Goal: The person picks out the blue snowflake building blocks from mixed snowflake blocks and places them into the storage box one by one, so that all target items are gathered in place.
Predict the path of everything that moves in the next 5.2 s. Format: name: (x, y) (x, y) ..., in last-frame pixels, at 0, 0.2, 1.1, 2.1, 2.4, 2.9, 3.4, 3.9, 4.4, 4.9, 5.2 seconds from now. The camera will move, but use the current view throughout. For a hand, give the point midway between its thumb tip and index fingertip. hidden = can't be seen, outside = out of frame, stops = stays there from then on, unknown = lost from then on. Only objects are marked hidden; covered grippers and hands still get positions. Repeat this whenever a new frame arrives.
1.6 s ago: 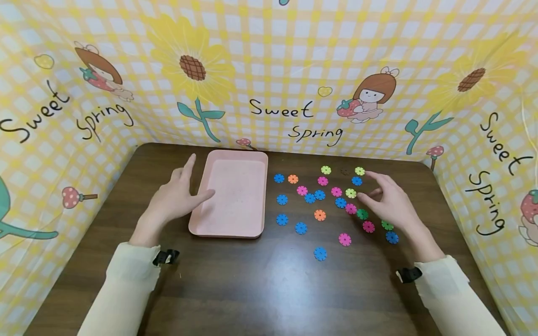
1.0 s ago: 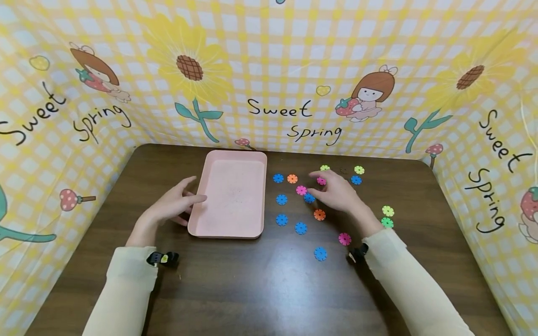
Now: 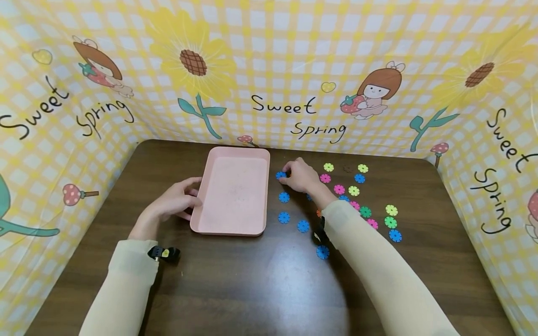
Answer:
blue snowflake block: (281, 175) (281, 176) (281, 181) (232, 203) (225, 208) stops
right hand: (272, 176) (273, 177) (273, 178) (226, 202) (219, 206) (220, 205) (223, 198) (250, 184) (270, 190) (274, 195) (274, 196)

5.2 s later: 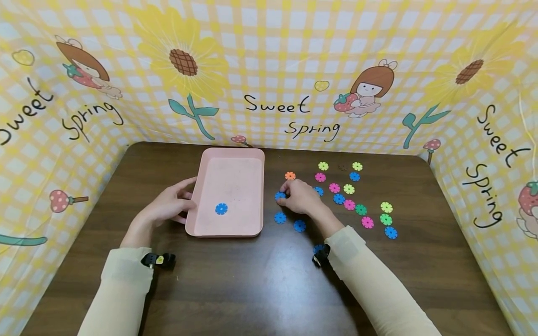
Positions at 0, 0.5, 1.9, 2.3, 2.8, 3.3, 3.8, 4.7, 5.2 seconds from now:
blue snowflake block: (280, 196) (278, 195) (233, 191) (222, 195) (221, 195) (220, 198) (226, 200) stops
right hand: (270, 196) (268, 195) (225, 189) (215, 192) (214, 192) (217, 191) (231, 181) (266, 212) (271, 219)

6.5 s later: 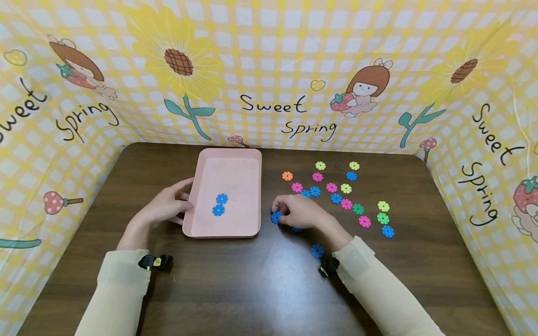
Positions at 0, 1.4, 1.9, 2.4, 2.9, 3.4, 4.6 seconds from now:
pink plastic tray: (224, 192) (234, 198) stops
blue snowflake block: (276, 217) (237, 190) (232, 192) stops
left hand: (187, 192) (197, 196) stops
right hand: (267, 215) (230, 189) (224, 190) (226, 187) (252, 189) (277, 218) (286, 223)

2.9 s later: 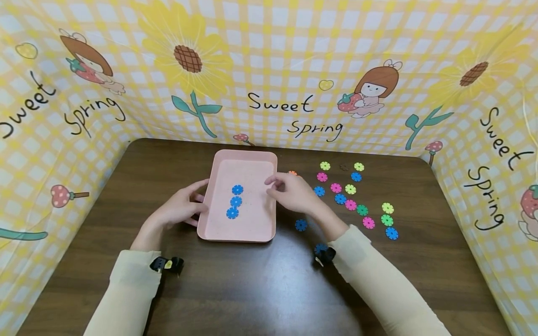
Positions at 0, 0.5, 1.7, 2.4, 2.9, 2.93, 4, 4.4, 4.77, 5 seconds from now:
blue snowflake block: (301, 225) (301, 225) (299, 224) (282, 210) (251, 187) (250, 186) (237, 179) stops
right hand: (258, 187) (282, 217) (290, 223) (273, 206) (245, 185) (244, 184) (231, 177) (232, 177) (236, 164) (247, 161)

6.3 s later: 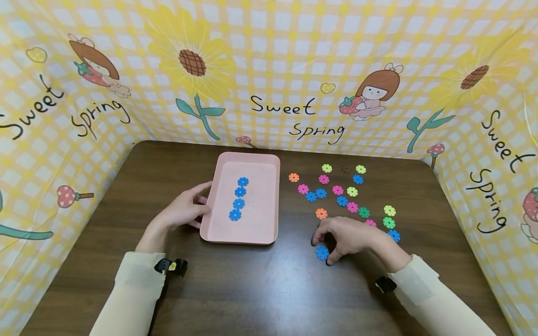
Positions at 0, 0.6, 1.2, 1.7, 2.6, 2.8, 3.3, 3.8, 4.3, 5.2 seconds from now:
blue snowflake block: (322, 252) (322, 253) (316, 247) (302, 228) (252, 175) (247, 171) (242, 169) (243, 171) (251, 173) (251, 173)
right hand: (311, 253) (313, 254) (306, 243) (293, 225) (246, 173) (242, 168) (236, 168) (237, 170) (254, 162) (309, 191)

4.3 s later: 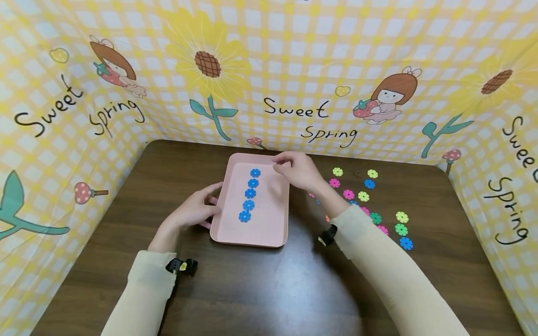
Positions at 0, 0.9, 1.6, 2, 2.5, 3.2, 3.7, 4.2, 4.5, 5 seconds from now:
blue snowflake block: (331, 197) (331, 197) (332, 197) (333, 197) (324, 197) (285, 215) (278, 223) stops
right hand: (265, 163) (320, 194) (321, 197) (323, 197) (314, 196) (277, 214) (268, 222) (280, 211) (296, 201) (310, 198)

